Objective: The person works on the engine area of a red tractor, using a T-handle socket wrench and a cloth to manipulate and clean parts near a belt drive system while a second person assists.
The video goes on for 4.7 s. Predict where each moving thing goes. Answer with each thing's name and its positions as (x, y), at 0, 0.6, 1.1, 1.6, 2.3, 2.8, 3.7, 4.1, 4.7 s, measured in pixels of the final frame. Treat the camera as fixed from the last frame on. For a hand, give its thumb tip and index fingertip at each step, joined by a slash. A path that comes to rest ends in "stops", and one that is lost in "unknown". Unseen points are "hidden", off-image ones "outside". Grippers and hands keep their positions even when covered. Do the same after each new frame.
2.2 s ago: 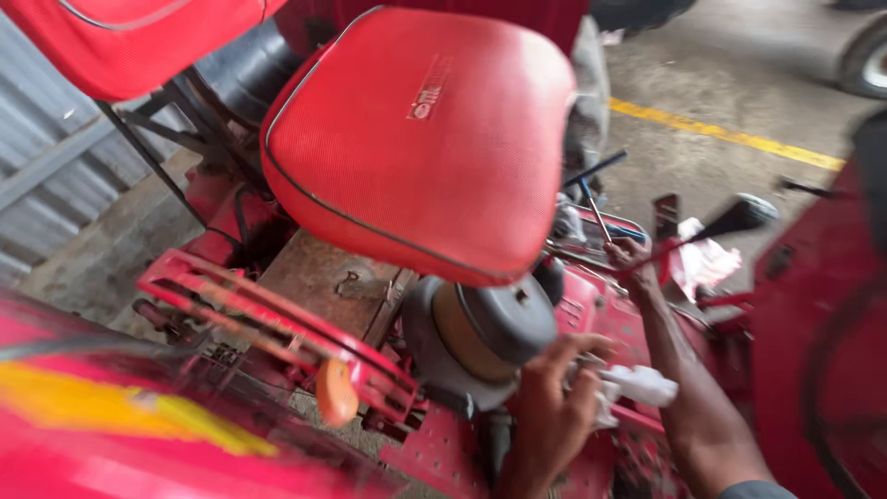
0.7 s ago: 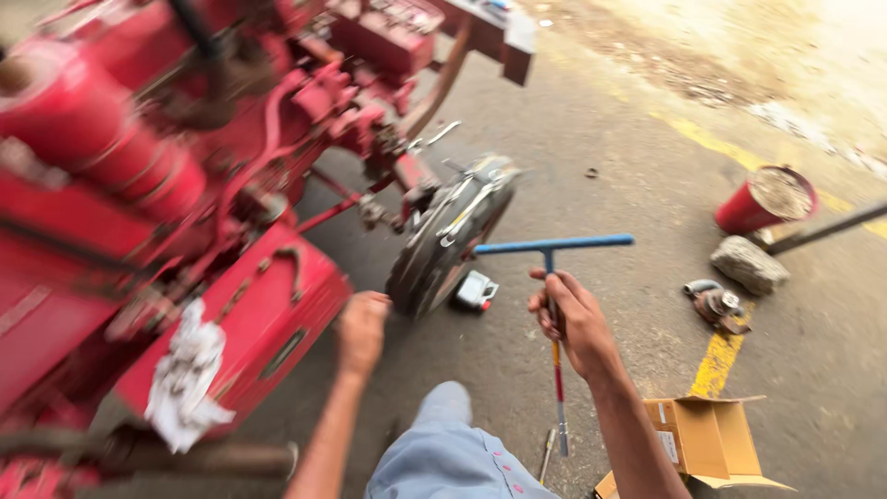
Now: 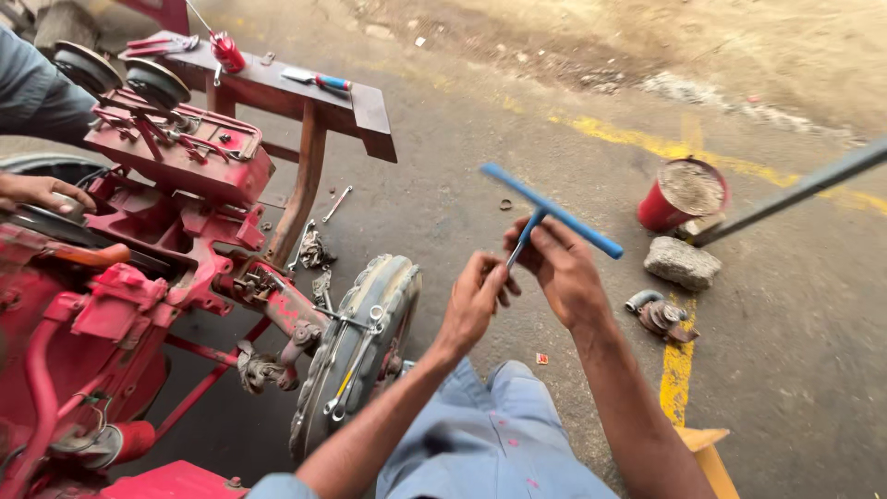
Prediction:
blue T-handle socket wrench: (516, 254) (426, 84) outside outside outside outside outside outside outside
left hand: (503, 270)/(507, 269) (427, 81)/(430, 102) outside/(312, 5) outside outside outside outside/(2, 159) outside outside
right hand: (540, 235)/(524, 227) (475, 66)/(460, 74) outside outside outside outside outside outside outside

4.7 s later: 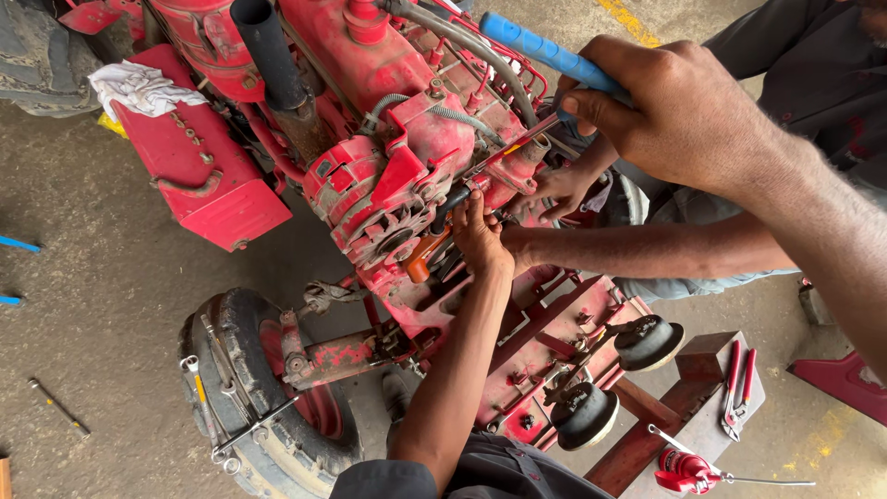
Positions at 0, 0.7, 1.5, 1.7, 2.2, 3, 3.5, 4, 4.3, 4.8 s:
blue T-handle socket wrench: (529, 136) (515, 141) (516, 168) (565, 191) (637, 250) (568, 266) (561, 267) (558, 267) (553, 272) (554, 285)
left hand: (474, 193)/(474, 201) (475, 192)/(478, 197) (476, 201)/(481, 201) (513, 197)/(531, 193) (502, 212)/(494, 200) (487, 197)/(473, 177) (484, 197)/(474, 176) (485, 194)/(477, 172) (484, 199)/(476, 180) (558, 273)/(564, 279)
right hand: (574, 105)/(589, 93) (563, 127)/(551, 100) (630, 177)/(619, 137) (673, 226)/(665, 188) (733, 291)/(726, 288) (629, 333)/(618, 301) (617, 338)/(611, 307) (612, 338)/(605, 307) (616, 327)/(596, 320) (632, 350)/(597, 340)

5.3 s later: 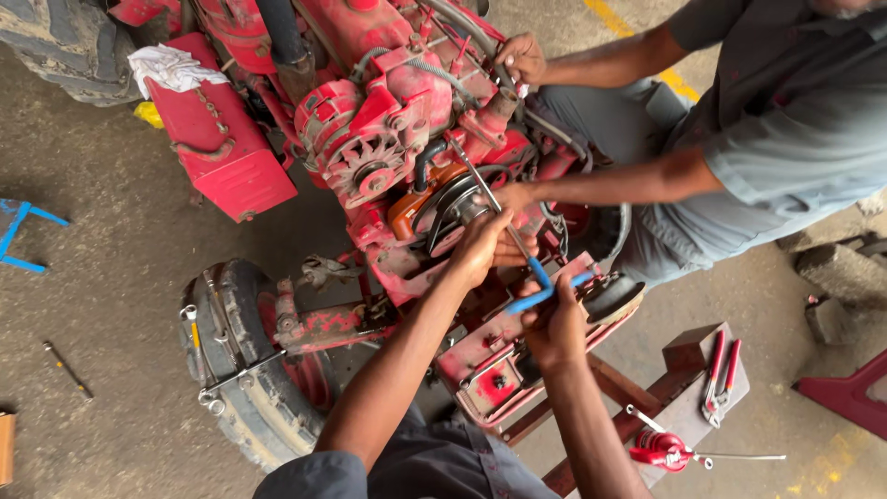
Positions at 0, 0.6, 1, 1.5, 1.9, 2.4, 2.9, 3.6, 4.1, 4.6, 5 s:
left hand: (506, 206)/(516, 221) (501, 217)/(508, 234) (503, 214)/(510, 230) (508, 200)/(516, 215) (512, 220)/(518, 236) (516, 218)/(523, 230) (518, 219)/(523, 231) (511, 223)/(517, 234) (514, 215)/(520, 229) (515, 201)/(524, 210) (519, 205)/(528, 218)
right hand: (565, 279)/(550, 275) (560, 301)/(556, 307) (566, 278)/(536, 289) (564, 271)/(565, 264) (564, 288)/(554, 293) (555, 283)/(538, 291) (579, 271)/(544, 279) (557, 296)/(558, 291) (561, 293)/(589, 266) (596, 272)/(593, 261) (591, 260)/(575, 256)

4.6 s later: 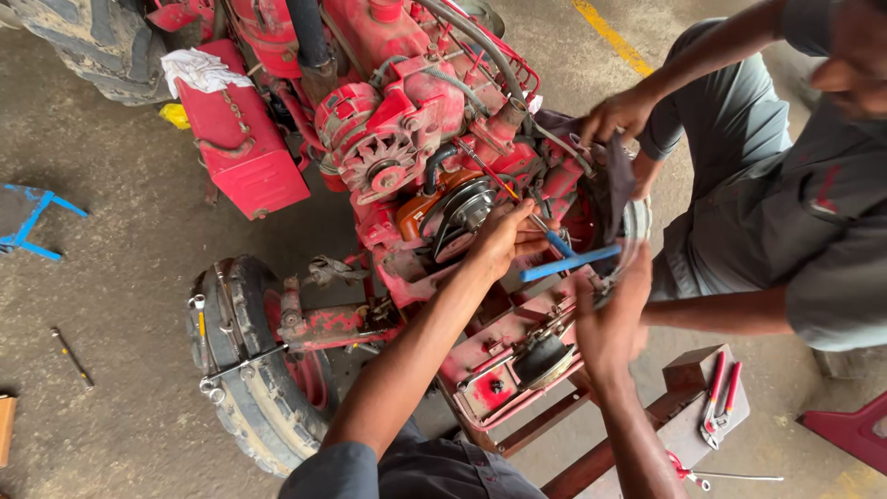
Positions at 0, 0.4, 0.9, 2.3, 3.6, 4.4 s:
blue T-handle socket wrench: (520, 202) (519, 206) (527, 207) (516, 197) (462, 50) (451, 49)
left hand: (528, 200)/(536, 210) (532, 203)/(539, 216) (540, 208)/(551, 223) (535, 199)/(543, 208) (451, 147)/(455, 155) (452, 145)/(449, 156)
right hand: (601, 265)/(600, 258) (598, 255)/(583, 252) (601, 251)/(601, 248) (569, 261)/(589, 230) outside outside

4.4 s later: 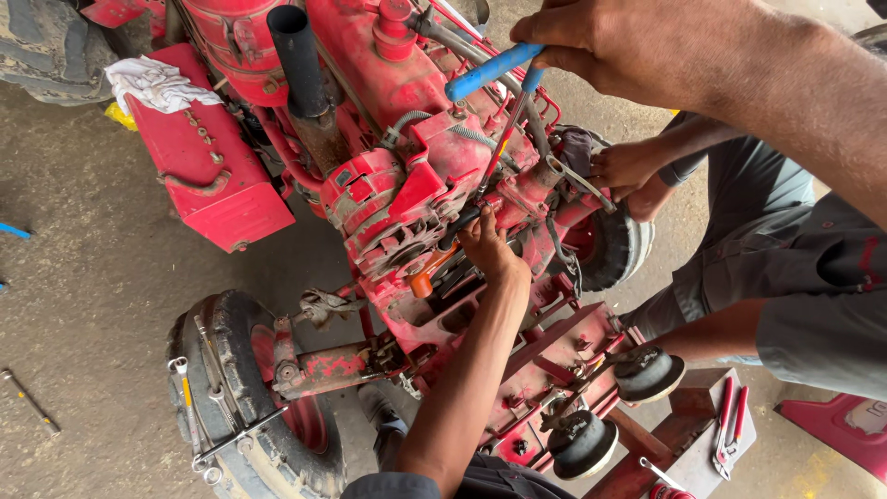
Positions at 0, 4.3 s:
left hand: (485, 208)/(478, 215) (463, 226)/(472, 219)

